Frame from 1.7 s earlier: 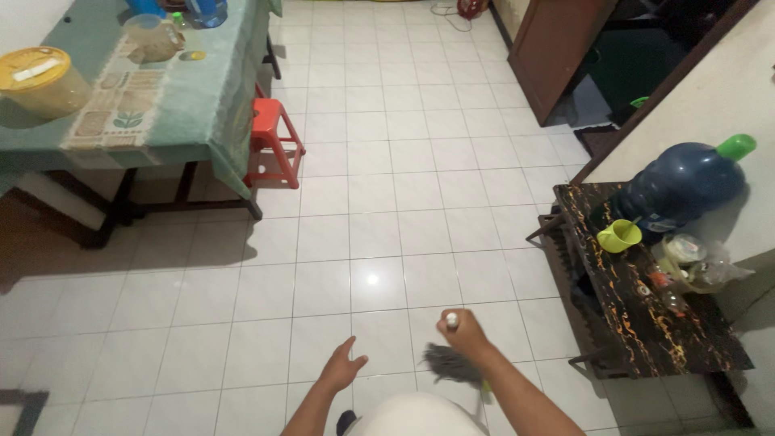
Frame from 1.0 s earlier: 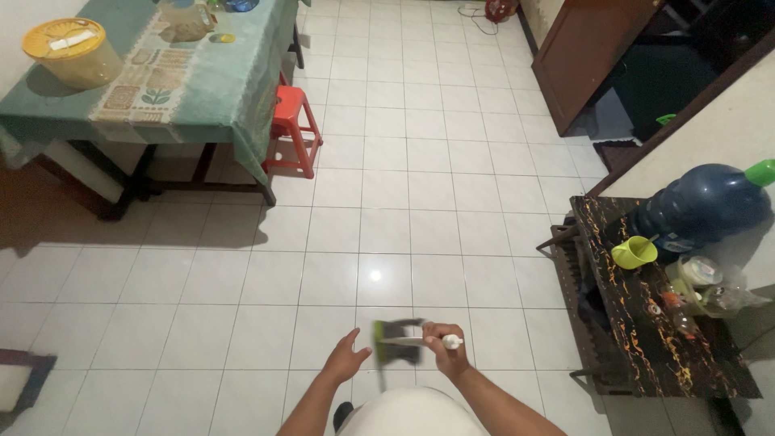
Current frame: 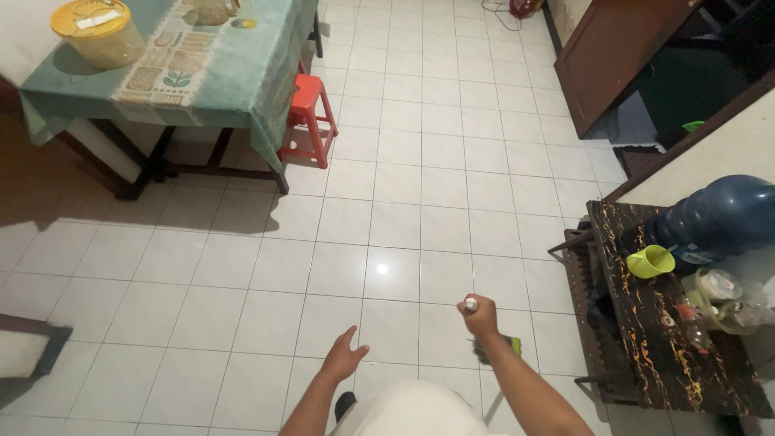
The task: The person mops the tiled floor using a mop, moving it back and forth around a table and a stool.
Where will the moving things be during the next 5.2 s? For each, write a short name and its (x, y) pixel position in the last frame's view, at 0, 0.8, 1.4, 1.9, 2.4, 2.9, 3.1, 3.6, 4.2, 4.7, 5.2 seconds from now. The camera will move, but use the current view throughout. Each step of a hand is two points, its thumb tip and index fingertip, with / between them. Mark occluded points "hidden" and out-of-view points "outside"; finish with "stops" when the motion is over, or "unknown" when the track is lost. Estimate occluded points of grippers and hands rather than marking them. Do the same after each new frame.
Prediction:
string mop with grey strands and green head: (505, 346) (344, 330) (484, 331) (396, 332) (370, 326) (502, 332) (491, 327) (319, 335) (315, 350) (394, 344) (290, 405)
left hand: (366, 348)/(353, 327) (374, 350)/(362, 326) (370, 349)/(358, 326) (375, 351)/(364, 326) (371, 350)/(359, 326) (367, 350)/(354, 327) (365, 349)/(352, 328) (323, 367)/(308, 345) (268, 379)/(248, 364) (273, 387)/(251, 378) (285, 414)/(261, 410)
right hand: (460, 302)/(466, 312) (414, 357)/(422, 363) (427, 331)/(436, 334) (421, 333)/(432, 341) (424, 338)/(429, 345) (449, 299)/(458, 310) (448, 304)/(456, 315) (368, 321)/(377, 332) (322, 332)/(330, 341) (334, 312)/(346, 317) (322, 352)/(332, 358)

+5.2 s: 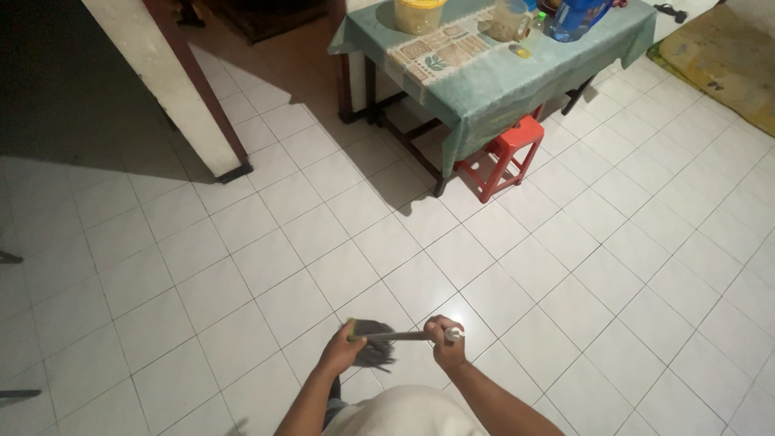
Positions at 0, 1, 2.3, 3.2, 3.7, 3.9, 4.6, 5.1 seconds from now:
string mop with grey strands and green head: (378, 338) (470, 348) (434, 360) (402, 346) (437, 348) (472, 366) (473, 332) (450, 325)
left hand: (365, 339)/(351, 319) (352, 351)/(338, 335) (339, 347)/(328, 328) (350, 357)/(340, 339) (371, 345)/(362, 325) (384, 337)/(377, 315) (416, 313)/(412, 292) (421, 311)/(418, 290)
right hand: (429, 326)/(432, 338) (466, 275)/(467, 285) (470, 323)/(472, 335) (439, 331)/(442, 342) (468, 331)/(472, 343) (494, 326)/(495, 340) (479, 315)/(480, 330) (508, 337)/(504, 348)

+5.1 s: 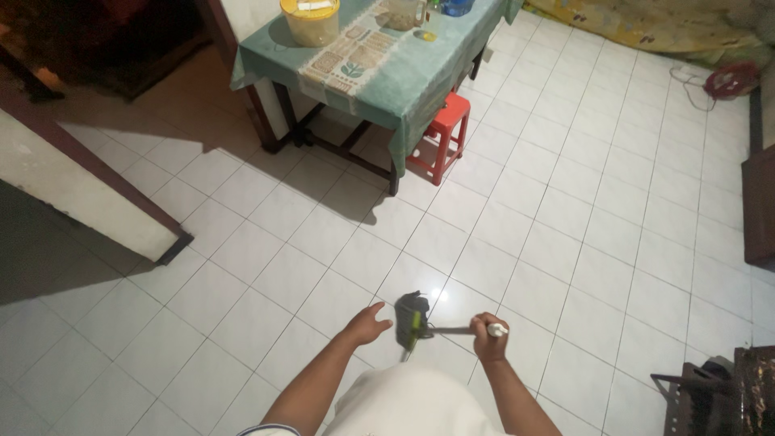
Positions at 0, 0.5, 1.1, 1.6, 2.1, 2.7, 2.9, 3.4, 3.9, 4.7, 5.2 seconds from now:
string mop with grey strands and green head: (420, 327) (491, 369) (409, 326) (435, 337) (553, 370) (413, 321) (402, 319) (442, 349) (446, 341) (436, 320) (460, 353)
left hand: (390, 323)/(381, 303) (386, 333)/(376, 313) (389, 335)/(381, 314) (391, 331)/(380, 310) (388, 329)/(378, 309) (389, 331)/(381, 309) (391, 330)/(382, 307) (375, 327)/(366, 305) (397, 319)/(388, 300) (395, 315)/(385, 289) (384, 312)/(375, 285)
right hand: (476, 319)/(476, 330) (499, 317)/(502, 326) (461, 321)/(469, 334) (484, 327)/(485, 336) (507, 317)/(511, 326) (474, 322)/(478, 335) (461, 329)/(466, 342) (500, 327)/(503, 341) (485, 326)/(490, 340) (468, 332)/(469, 342) (497, 331)/(495, 346)

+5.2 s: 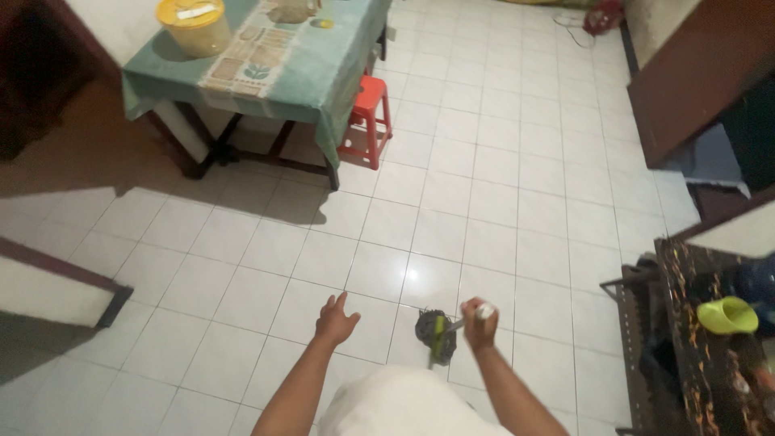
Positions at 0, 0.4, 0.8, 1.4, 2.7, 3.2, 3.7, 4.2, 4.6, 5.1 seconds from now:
string mop with grey strands and green head: (440, 333) (390, 331) (397, 327) (404, 318) (409, 326) (390, 324) (456, 345) (361, 319) (317, 310) (370, 326)
left hand: (358, 316)/(343, 293) (358, 318)/(342, 295) (363, 315)/(348, 292) (375, 317)/(362, 293) (358, 323)/(344, 298) (353, 326)/(341, 300) (350, 325)/(339, 299) (329, 323)/(317, 298) (289, 321)/(279, 297) (300, 324)/(295, 297)
right hand: (467, 302)/(468, 317) (439, 323)/(442, 334) (474, 310)/(469, 318) (436, 307)/(438, 319) (439, 310)/(443, 326) (425, 322)/(427, 335) (458, 299)/(461, 313) (394, 294)/(396, 306) (359, 302)/(361, 311) (377, 283)/(381, 299)

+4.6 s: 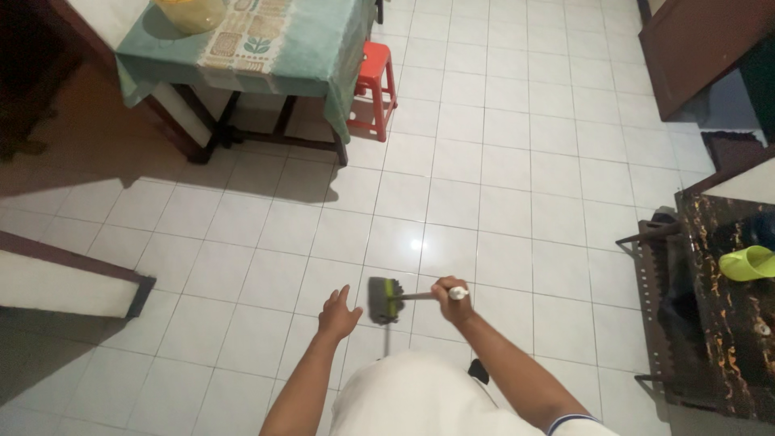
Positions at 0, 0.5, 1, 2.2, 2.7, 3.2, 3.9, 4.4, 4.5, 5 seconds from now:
string mop with grey strands and green head: (392, 298) (451, 310) (438, 300) (515, 305) (453, 304) (451, 315) (429, 298) (435, 310) (440, 305) (491, 296)
left hand: (361, 310)/(345, 286) (373, 312)/(362, 286) (417, 314)/(404, 286) (459, 325)/(446, 298) (310, 323)/(287, 297) (394, 279)/(377, 250) (318, 280)/(313, 254) (408, 272)/(397, 246) (406, 259)/(397, 253) (413, 263)/(399, 235)
right hand: (435, 286)/(437, 295) (454, 266)/(459, 282) (462, 286)/(464, 297) (495, 265)/(506, 276) (576, 245)/(570, 251) (424, 256)/(429, 267) (527, 247)/(520, 254) (430, 242)/(428, 248) (447, 239)/(445, 249) (559, 223)/(559, 236)

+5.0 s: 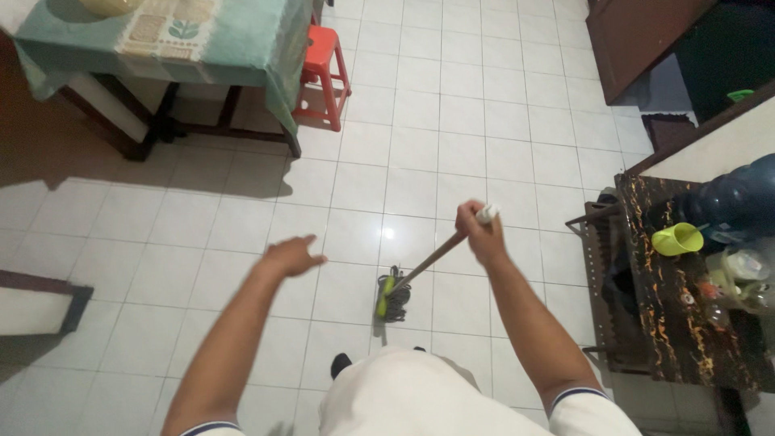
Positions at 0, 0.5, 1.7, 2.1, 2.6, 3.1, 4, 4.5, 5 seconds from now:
string mop with grey strands and green head: (398, 286) (434, 251) (395, 342) (376, 361) (314, 302) (354, 326) (355, 305) (412, 322) (395, 318)
left hand: (327, 258)/(315, 230) (404, 247)/(390, 225) (346, 346)/(336, 331) (291, 389)/(284, 372) (293, 394)/(290, 372) (302, 424)/(294, 408) (352, 402)/(339, 386) (337, 282)/(327, 266) (310, 307)/(304, 295)
right hand: (461, 208)/(462, 222) (495, 196)/(486, 208) (496, 395)/(483, 382) (448, 408)/(448, 397) (362, 374)/(361, 371) (472, 425)/outside (445, 372)/(450, 382) (468, 325)/(470, 321) (423, 283)/(429, 281)

